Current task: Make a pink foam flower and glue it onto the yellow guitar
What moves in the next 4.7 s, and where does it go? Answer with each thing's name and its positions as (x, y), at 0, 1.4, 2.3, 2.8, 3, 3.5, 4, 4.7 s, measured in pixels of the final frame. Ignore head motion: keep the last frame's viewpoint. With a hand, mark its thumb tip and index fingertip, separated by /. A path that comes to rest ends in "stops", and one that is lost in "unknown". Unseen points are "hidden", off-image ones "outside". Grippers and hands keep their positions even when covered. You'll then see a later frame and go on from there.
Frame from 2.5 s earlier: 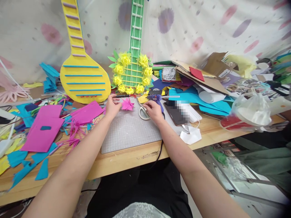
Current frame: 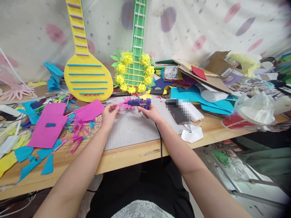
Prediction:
blue hot glue gun: (141, 104) (141, 104) (141, 104) (153, 97) (147, 100) (142, 103) (141, 103) (162, 93)
right hand: (137, 106)/(140, 110) (137, 107)/(140, 110) (135, 107)/(140, 111) (149, 98)/(147, 106) (143, 103)/(143, 109) (136, 107)/(142, 112) (136, 107)/(142, 112) (157, 95)/(157, 99)

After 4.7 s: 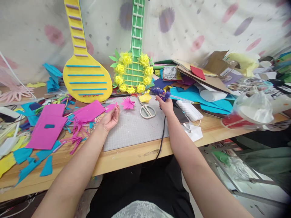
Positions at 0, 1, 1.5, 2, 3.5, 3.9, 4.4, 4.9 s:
pink foam petal: (116, 107) (119, 97) (124, 93) (112, 103) (126, 102) (126, 102) hidden hidden
left hand: (115, 109)/(117, 105) (117, 96)/(115, 98) (122, 93)/(121, 96) (110, 98)/(105, 95) (128, 103)/(121, 96) stops
right hand: (156, 96)/(156, 99) (138, 103)/(141, 103) (123, 97)/(125, 98) (135, 102)/(136, 103) (133, 105)/(134, 99) (132, 103)/(134, 100) (137, 101)/(138, 100) (138, 102)/(139, 100)

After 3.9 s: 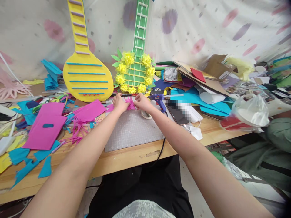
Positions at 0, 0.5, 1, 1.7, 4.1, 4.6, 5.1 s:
blue hot glue gun: (159, 99) (159, 99) (159, 99) (159, 99) (158, 99) (162, 98) (162, 94)
pink foam petal: (110, 107) (110, 107) (110, 107) (110, 107) (111, 98) (113, 103) (118, 108)
left hand: (130, 104)/(123, 96) (131, 104)/(123, 96) (129, 103)/(122, 96) (128, 101)/(121, 96) (112, 101)/(109, 101) (115, 105)/(113, 106) (119, 108)/(119, 109)
right hand: (134, 104)/(136, 100) (138, 101)/(140, 100) (139, 102)/(141, 101) (140, 103)/(142, 101) (154, 103)/(157, 103) (157, 100)/(159, 101) (156, 96)/(157, 98)

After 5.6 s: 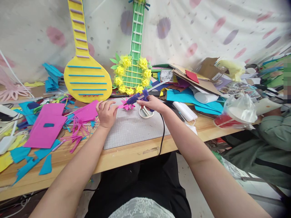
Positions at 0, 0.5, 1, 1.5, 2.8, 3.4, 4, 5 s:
blue hot glue gun: (139, 97) (138, 98) (137, 97) (137, 97) (136, 99) (158, 96) (156, 97) (157, 98)
pink foam petal: (120, 107) (120, 107) (119, 107) (119, 107) (119, 106) (108, 102) (115, 101) (124, 107)
left hand: (118, 107)/(118, 108) (117, 106)/(117, 108) (117, 106)/(117, 108) (117, 106)/(117, 109) (116, 107)/(116, 108) (110, 104)/(107, 104) (118, 102)/(116, 104) (128, 109)/(126, 108)
right hand: (137, 102)/(142, 107) (134, 101)/(142, 107) (133, 101)/(142, 106) (133, 101)/(141, 106) (133, 104)/(141, 107) (154, 97)/(155, 100) (154, 102)/(161, 104) (136, 99)/(132, 96)

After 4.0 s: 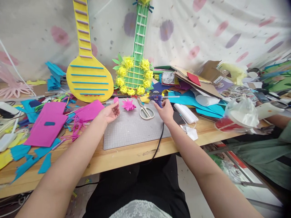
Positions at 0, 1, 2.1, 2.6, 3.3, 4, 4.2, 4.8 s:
pink foam petal: (116, 101) (125, 108) hidden hidden hidden hidden hidden hidden
left hand: (119, 103)/(117, 104) (128, 109)/(127, 109) (125, 106)/(125, 109) (125, 108)/(125, 109) (118, 100)/(117, 98) (128, 105)/(131, 100) (125, 99)/(123, 93) (124, 101)/(126, 103)
right hand: (155, 103)/(162, 105) (138, 99)/(133, 97) (133, 104)/(127, 102) (133, 104)/(127, 102) (135, 105)/(128, 102) (149, 107)/(146, 102) (147, 105)/(146, 99) (132, 108)/(135, 98)

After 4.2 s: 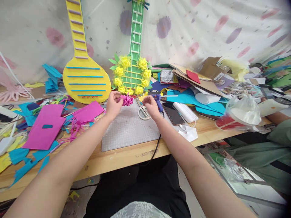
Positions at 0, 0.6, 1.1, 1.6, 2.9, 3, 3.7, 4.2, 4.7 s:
pink foam flower: (127, 101) (126, 108) (127, 108) (128, 107) (129, 109) (129, 108) (126, 112) stops
left hand: (122, 99)/(120, 94) (121, 102)/(124, 104) (127, 110)/(122, 101) (127, 107)/(125, 104) (129, 104)/(126, 103) (127, 101)/(126, 103) (122, 102)/(118, 101) (118, 105)/(117, 101) (124, 109)/(125, 102)
right hand: (145, 105)/(144, 100) (129, 109)/(133, 98) (129, 111)/(131, 97) (132, 100)/(131, 96) (131, 105)/(132, 99) (131, 104)/(133, 99) (125, 105)/(128, 102) (128, 103)/(131, 99) (128, 108)/(126, 105)

